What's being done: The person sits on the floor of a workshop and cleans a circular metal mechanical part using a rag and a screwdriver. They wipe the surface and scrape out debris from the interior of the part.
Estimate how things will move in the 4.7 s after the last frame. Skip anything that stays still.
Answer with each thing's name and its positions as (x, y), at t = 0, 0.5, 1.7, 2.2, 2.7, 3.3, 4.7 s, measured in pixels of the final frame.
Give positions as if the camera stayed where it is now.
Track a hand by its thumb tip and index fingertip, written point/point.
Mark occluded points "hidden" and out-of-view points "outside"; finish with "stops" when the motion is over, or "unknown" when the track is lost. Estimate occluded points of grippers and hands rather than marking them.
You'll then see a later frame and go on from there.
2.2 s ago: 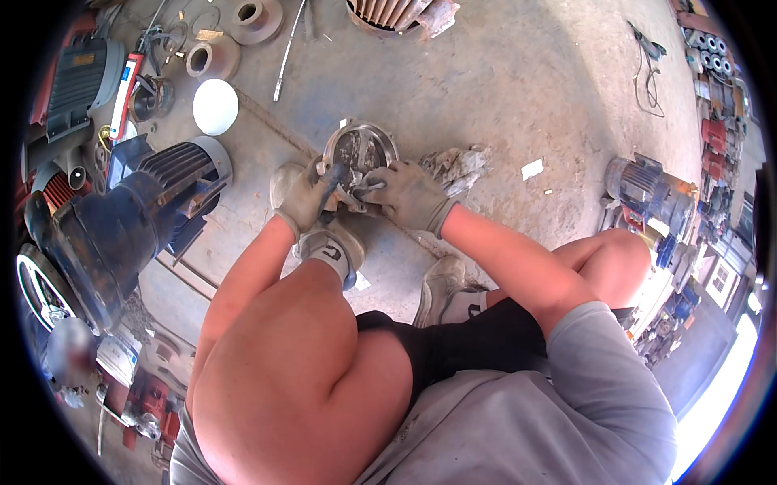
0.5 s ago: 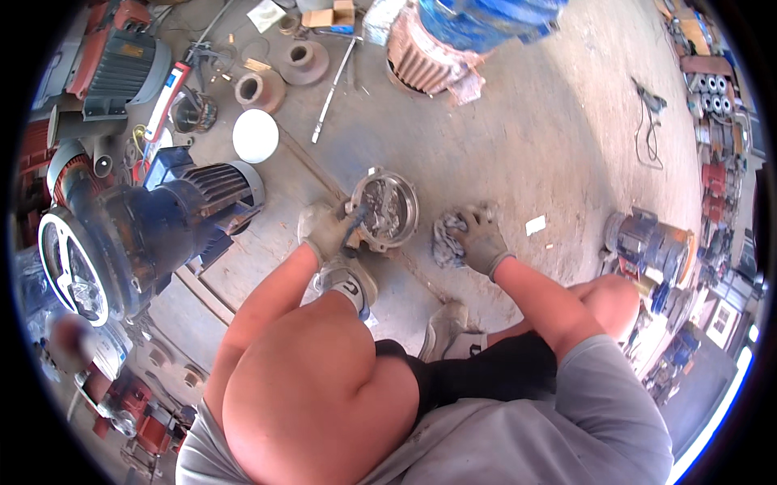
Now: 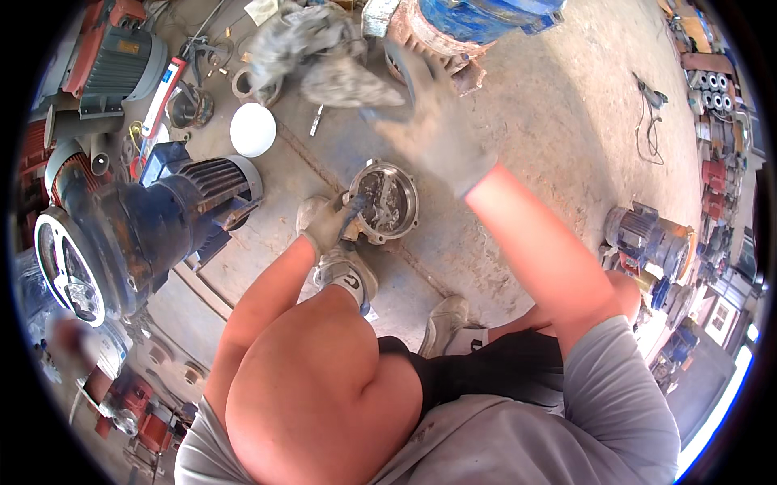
round metal pump housing: (382, 201) (381, 200) (409, 231) (415, 235) (421, 200) (409, 237) (390, 222)
left hand: (361, 201)/(359, 193) (363, 213)/(361, 190) (396, 252)/(389, 189) (401, 249)/(398, 204) (414, 173)/(404, 170) (406, 195)/(389, 197) (384, 187)/(368, 186)
right hand: (374, 125)/(398, 55) (386, 257)/(416, 211) (442, 262)/(447, 220) (426, 259)/(442, 215) (432, 163)/(432, 163) (427, 191)/(431, 199) (417, 216)/(416, 211)

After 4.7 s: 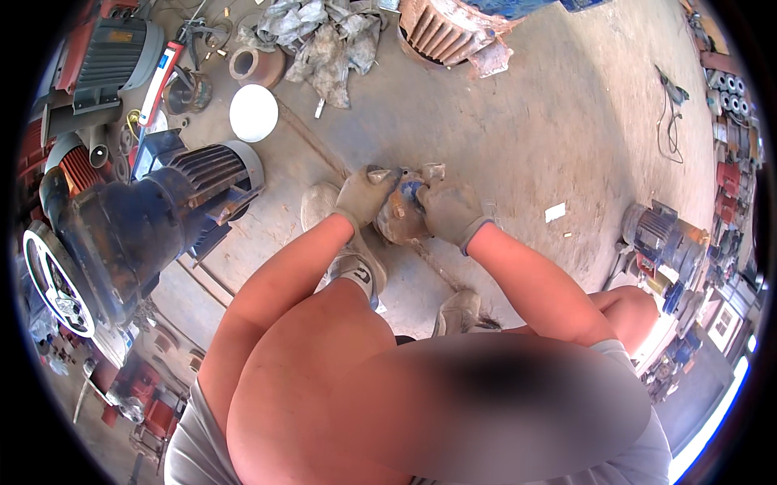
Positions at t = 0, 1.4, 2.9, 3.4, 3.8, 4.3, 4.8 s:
round metal pump housing: (402, 211) (405, 211) (416, 206) (430, 209) (452, 174) (421, 139) (415, 153)
left hand: (396, 174)/(379, 172) (399, 179)/(375, 173) (407, 172)/(388, 171) (442, 191)/(420, 182) (445, 198)/(436, 161) (421, 189)/(427, 160) (347, 201)/(332, 176)
right hand: (431, 205)/(429, 200) (429, 201)/(417, 176) (461, 194)/(469, 184) (456, 175)/(460, 163) (473, 168)/(487, 152) (441, 172)/(452, 149) (462, 168)/(465, 151)

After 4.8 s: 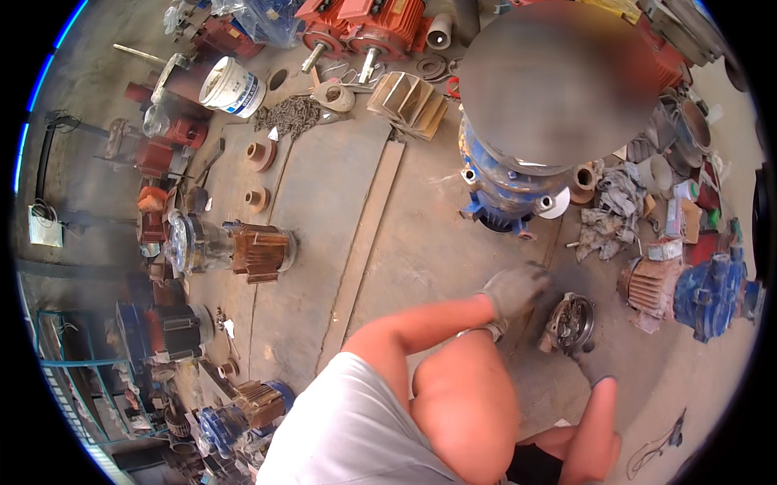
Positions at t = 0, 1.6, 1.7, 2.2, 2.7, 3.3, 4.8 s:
green and yellow screwdriver: hidden hidden hidden hidden hidden (454, 431) (606, 403)
left hand: (535, 299)/(546, 281) (302, 334)/(294, 319) (324, 240)/(313, 209) (457, 73)/(481, 27) (524, 142)/(543, 93) (505, 18)/(488, 15) (514, 353)/(503, 334)
right hand: (577, 349)/(584, 343) (474, 166)/(491, 102) (491, 173)/(503, 108) (475, 163)/(484, 108) (472, 452)/(483, 448) (458, 433)/(446, 430) (607, 395)/(612, 394)

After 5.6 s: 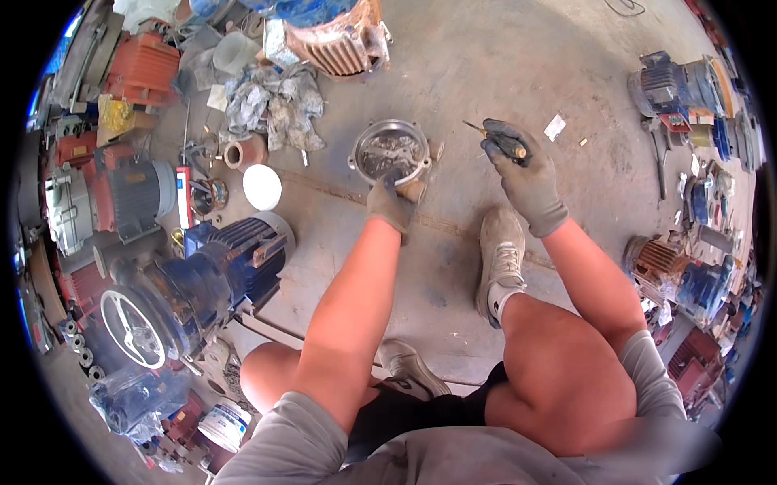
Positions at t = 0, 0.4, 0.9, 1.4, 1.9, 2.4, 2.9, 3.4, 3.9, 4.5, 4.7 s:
round metal pump housing: (391, 155) (394, 270) (381, 279) (374, 275) (382, 279) (387, 283) (388, 288) (388, 291) (395, 289) stops
green and yellow screwdriver: (505, 144) (568, 250) (468, 309) (455, 309) (432, 322) (446, 331) (456, 312) (456, 307) (440, 308) (508, 191) (482, 214)
left hand: (397, 170)/(405, 161) (383, 310)/(392, 298) (384, 337)/(387, 315) (382, 326)/(384, 314) (379, 326)/(389, 320) (387, 327)/(386, 309) (384, 332)/(381, 308) (389, 334)/(377, 302) (399, 329)/(382, 295) (397, 340)/(398, 332) (391, 338)/(396, 330)
right hand: (491, 150)/(493, 128) (545, 269)/(529, 222) (459, 337)/(454, 294) (443, 332)/(432, 301) (436, 327)/(413, 308) (433, 337)/(419, 315) (437, 321)/(424, 302) (439, 317)/(424, 300) (434, 321)/(415, 303) (488, 192)/(486, 171) (462, 226)/(453, 207)

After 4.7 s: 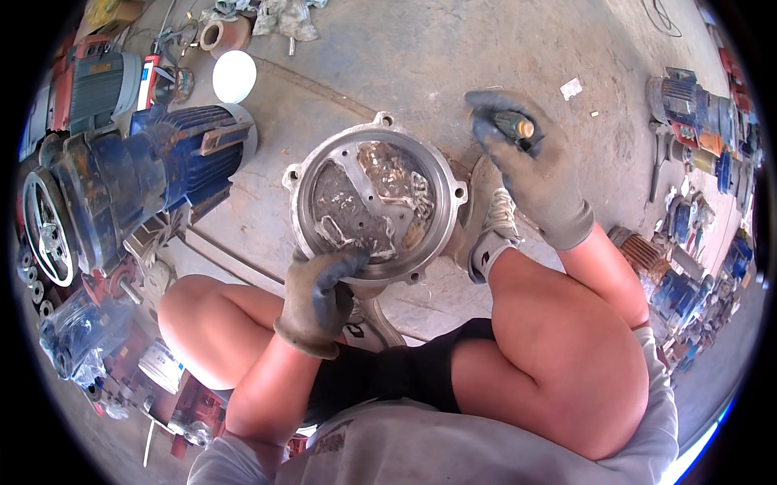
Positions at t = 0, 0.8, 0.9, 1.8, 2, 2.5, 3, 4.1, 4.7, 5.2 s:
round metal pump housing: (374, 202) (348, 198) (346, 199) (364, 199) (364, 202) (365, 199) (361, 198) (372, 195) (383, 201) (379, 204)
green and yellow screwdriver: (511, 124) (489, 231) (488, 241) (525, 237) (581, 137) (548, 247) (491, 266) (523, 245) (435, 262) (533, 246)
left hand: (355, 271)/(364, 261) (329, 248)/(356, 239) (331, 250)/(356, 243) (352, 246)/(366, 240) (350, 255)/(360, 249) (364, 271)/(364, 255) (365, 263)/(359, 246) (372, 264)/(366, 247) (374, 271)/(376, 256) (358, 258)/(367, 236)
right hand: (484, 131)/(472, 108) (459, 259)/(446, 222) (454, 263)/(443, 227) (465, 257)/(464, 205) (549, 134)/(545, 100) (514, 269)/(511, 226) (458, 282)/(446, 257) (473, 269)/(475, 239) (425, 276)/(409, 241) (484, 263)/(473, 235)

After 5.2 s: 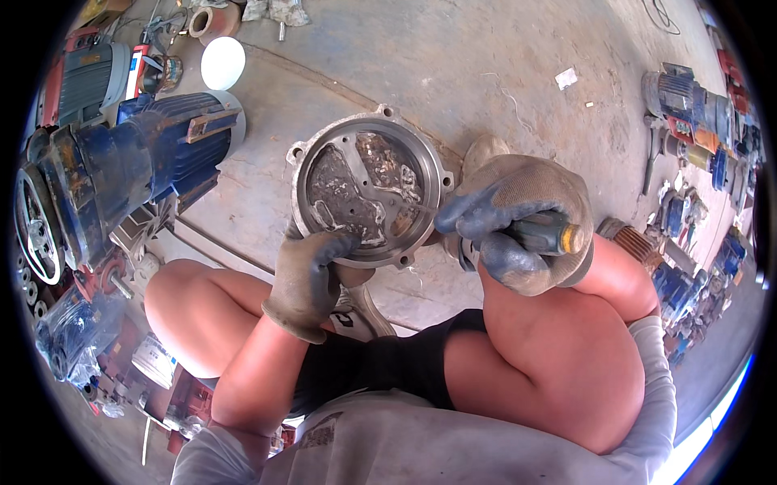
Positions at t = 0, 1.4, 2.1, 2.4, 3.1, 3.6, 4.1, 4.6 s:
round metal pump housing: (369, 189) (333, 236) (154, 336) (171, 350) (158, 336) (161, 319) (156, 235) (175, 195)
green and yellow screwdriver: (529, 230) (512, 124) (610, 172) (594, 304) (443, 416) (475, 408) (365, 363) (461, 317)
left hand: (348, 245)/(357, 222) (310, 273)/(344, 196) (232, 275)/(288, 240) (221, 286)/(265, 265) (240, 262)/(283, 243) (247, 235)/(285, 213) (259, 213)/(290, 191) (252, 202)/(275, 181)
right hand: (478, 247)/(467, 218) (490, 136)/(481, 107) (610, 219)/(531, 181) (574, 396)/(547, 392) (423, 435)/(398, 464) (459, 431)/(451, 442) (394, 380)/(373, 373) (411, 360)/(401, 365)

